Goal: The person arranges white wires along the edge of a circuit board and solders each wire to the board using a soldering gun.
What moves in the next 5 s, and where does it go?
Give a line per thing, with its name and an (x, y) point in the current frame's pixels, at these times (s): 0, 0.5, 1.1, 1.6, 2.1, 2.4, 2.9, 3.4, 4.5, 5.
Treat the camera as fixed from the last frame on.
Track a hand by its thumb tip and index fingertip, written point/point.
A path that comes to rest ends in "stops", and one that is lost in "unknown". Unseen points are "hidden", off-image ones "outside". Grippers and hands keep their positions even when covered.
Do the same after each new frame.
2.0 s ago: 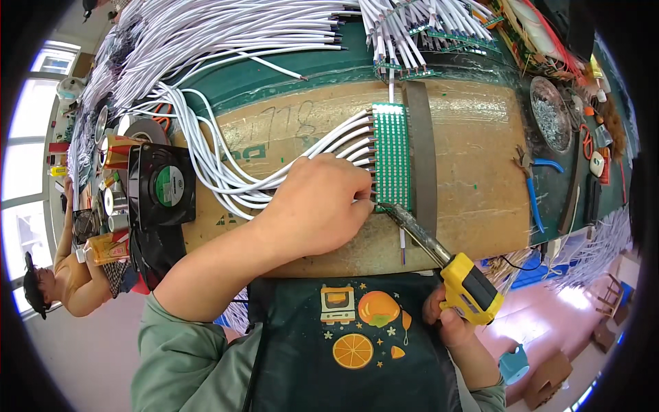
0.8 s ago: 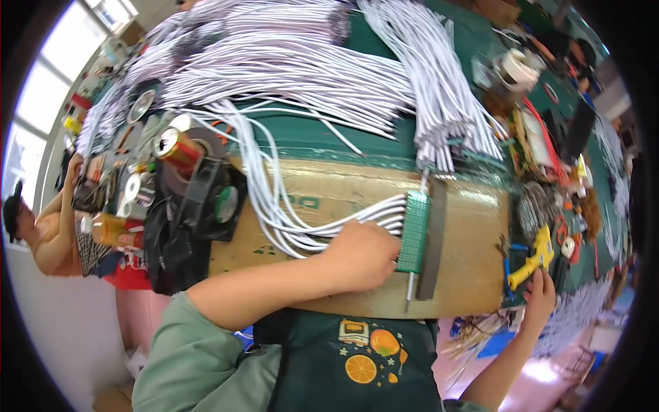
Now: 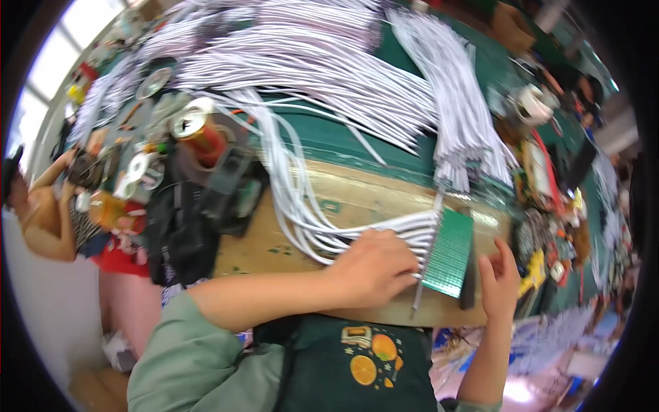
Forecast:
green circuit board panel: (448, 253) (453, 245) (452, 253) (450, 251) (455, 241) (454, 242) (451, 241) (457, 238) (453, 239) (450, 240)
bundle of white wires with green strip: (309, 232) (314, 220) (318, 216) (317, 215) (316, 214) (318, 214) (318, 213) (314, 205) stops
left hand: (410, 280)/(407, 271) (434, 227)/(431, 203) (451, 225)/(447, 217) (446, 217)/(438, 215) (437, 231)/(425, 228) (439, 229)/(426, 228) (439, 226)/(427, 226) (434, 236)/(427, 229) (434, 239)/(425, 231) (432, 239)/(423, 233)
right hand: (478, 260)/(492, 240) (455, 228)/(452, 215) (459, 227)/(458, 221) (457, 221)/(461, 213) (449, 231)/(449, 215) (448, 230)/(449, 217) (450, 226)/(451, 220) (455, 224)/(453, 219) (443, 242)/(442, 235) (444, 239)/(445, 236)

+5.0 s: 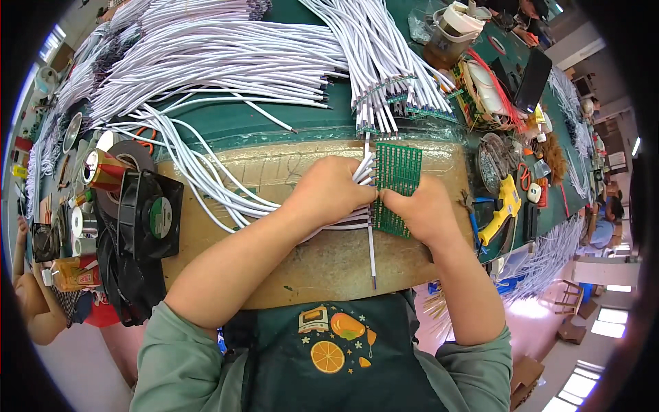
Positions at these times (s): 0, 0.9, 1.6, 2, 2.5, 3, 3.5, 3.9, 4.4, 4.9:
green circuit board panel: (395, 190) (372, 191) (417, 186) (420, 200) stops
bundle of white wires with green strip: (232, 200) (232, 200) (235, 211) (232, 214) (235, 206) (229, 205) (211, 207) (201, 199) (434, 249) (594, 58)
left hand: (372, 195)/(361, 190) (367, 186)/(360, 182) (376, 215)/(368, 213) (370, 228)/(357, 227) (366, 180)/(361, 190) (366, 176)/(360, 182) (355, 171)/(359, 178) (341, 215)/(362, 191) (301, 179)/(314, 148) outside
right hand: (387, 192)/(388, 187) (369, 213)/(379, 195) (418, 198)/(417, 178) (400, 214)/(402, 209) (382, 241)/(383, 232) (376, 236)/(376, 236) (373, 249)/(369, 188) (283, 227)/(262, 197) unknown

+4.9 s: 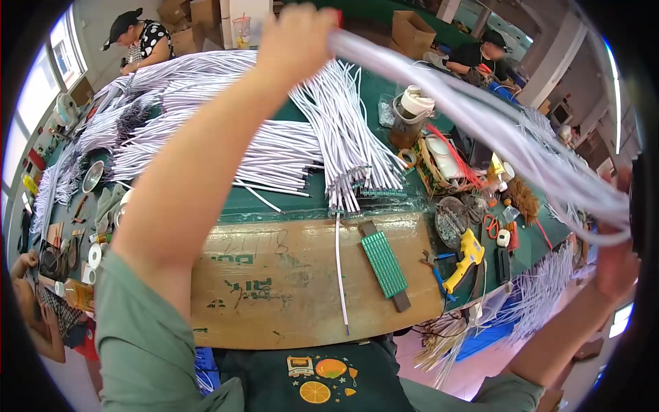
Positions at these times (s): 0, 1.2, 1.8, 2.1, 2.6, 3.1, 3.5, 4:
green circuit board panel: (384, 265) (354, 265) (344, 274) (346, 282) (348, 284) (344, 286) stops
bundle of white wires with green strip: (479, 115) (345, 161) stops
flat dark gray bar: (385, 266) (385, 266) (381, 256) (381, 256) (376, 246) stops
left hand: (332, 40)/(333, 22) (371, 153)/(351, 123) (339, 293)/(342, 260) (343, 312)/(349, 279) (344, 272)/(342, 242) (355, 271)/(352, 270) (360, 281)/(351, 278) (353, 280)/(346, 279)

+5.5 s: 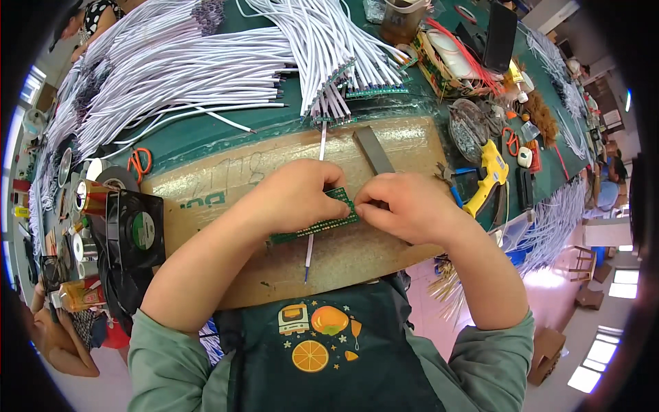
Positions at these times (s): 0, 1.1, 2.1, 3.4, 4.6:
green circuit board panel: (317, 218) (317, 179) (328, 207) (324, 209) (316, 196)
left hand: (341, 212)/(334, 198) (314, 140)/(306, 135) (330, 200)/(324, 192) (328, 197)/(321, 190) (323, 194)/(312, 185)
right hand: (363, 211)/(364, 206) (372, 194)/(380, 194) (352, 201)/(351, 193) (348, 202)/(351, 199) (363, 205)/(365, 202)

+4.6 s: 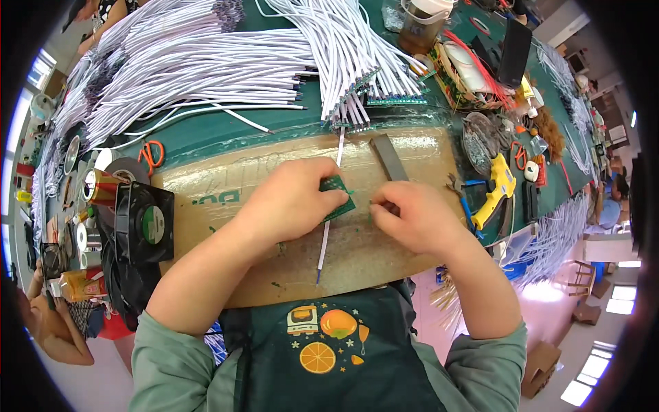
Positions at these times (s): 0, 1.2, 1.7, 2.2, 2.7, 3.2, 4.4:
green circuit board panel: (332, 200) (328, 207) (336, 206) (336, 206) (356, 213) (348, 207) (350, 205)
flat dark gray bar: (392, 166) (392, 166) (399, 188) (384, 202) (370, 198) (371, 194) (372, 199)
left hand: (339, 198)/(328, 189) (337, 170)/(330, 163) (316, 243)/(307, 217) (350, 261)/(345, 238) (348, 213)/(344, 194) (336, 207)/(332, 194) (275, 64)/(259, 42)
right hand: (378, 212)/(379, 209) (410, 321)/(412, 306) (402, 213)/(413, 181) (386, 228)/(390, 196) (372, 227)/(378, 199) (371, 228)/(377, 200) (482, 221)/(491, 207)

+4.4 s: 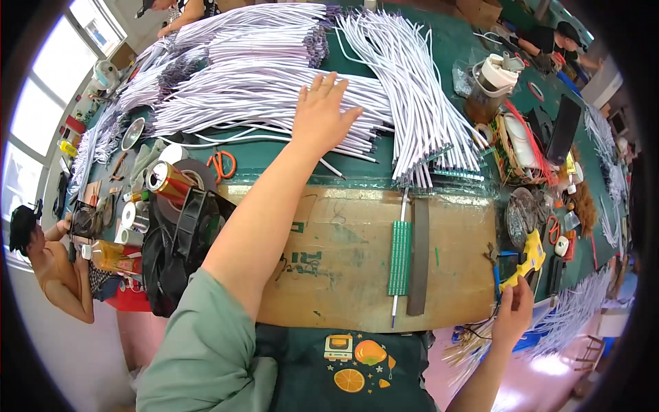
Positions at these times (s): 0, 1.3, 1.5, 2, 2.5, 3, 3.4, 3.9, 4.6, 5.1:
yellow soldering gun: (532, 253) (551, 297) (537, 294) (461, 315) (446, 356) (445, 354) (447, 350) stops
handful of loose white wires: hidden (276, 168) (283, 169) (292, 178) stops
single white wire: hidden hidden hidden (280, 230) (283, 241) stops
left hand: (356, 112)/(343, 86) (342, 229)/(346, 218) (361, 238)/(362, 229) (372, 294)/(375, 286) (372, 296)/(372, 290) (376, 295)/(378, 289) stops
right hand: (508, 289)/(519, 277) (525, 307)/(534, 295) (521, 316)/(520, 287) (439, 347)/(432, 334) (415, 380)/(420, 377) (416, 379)/(417, 376) (420, 375)/(419, 366) (421, 375)/(419, 358) (421, 373)/(418, 364) (419, 373)/(416, 362)

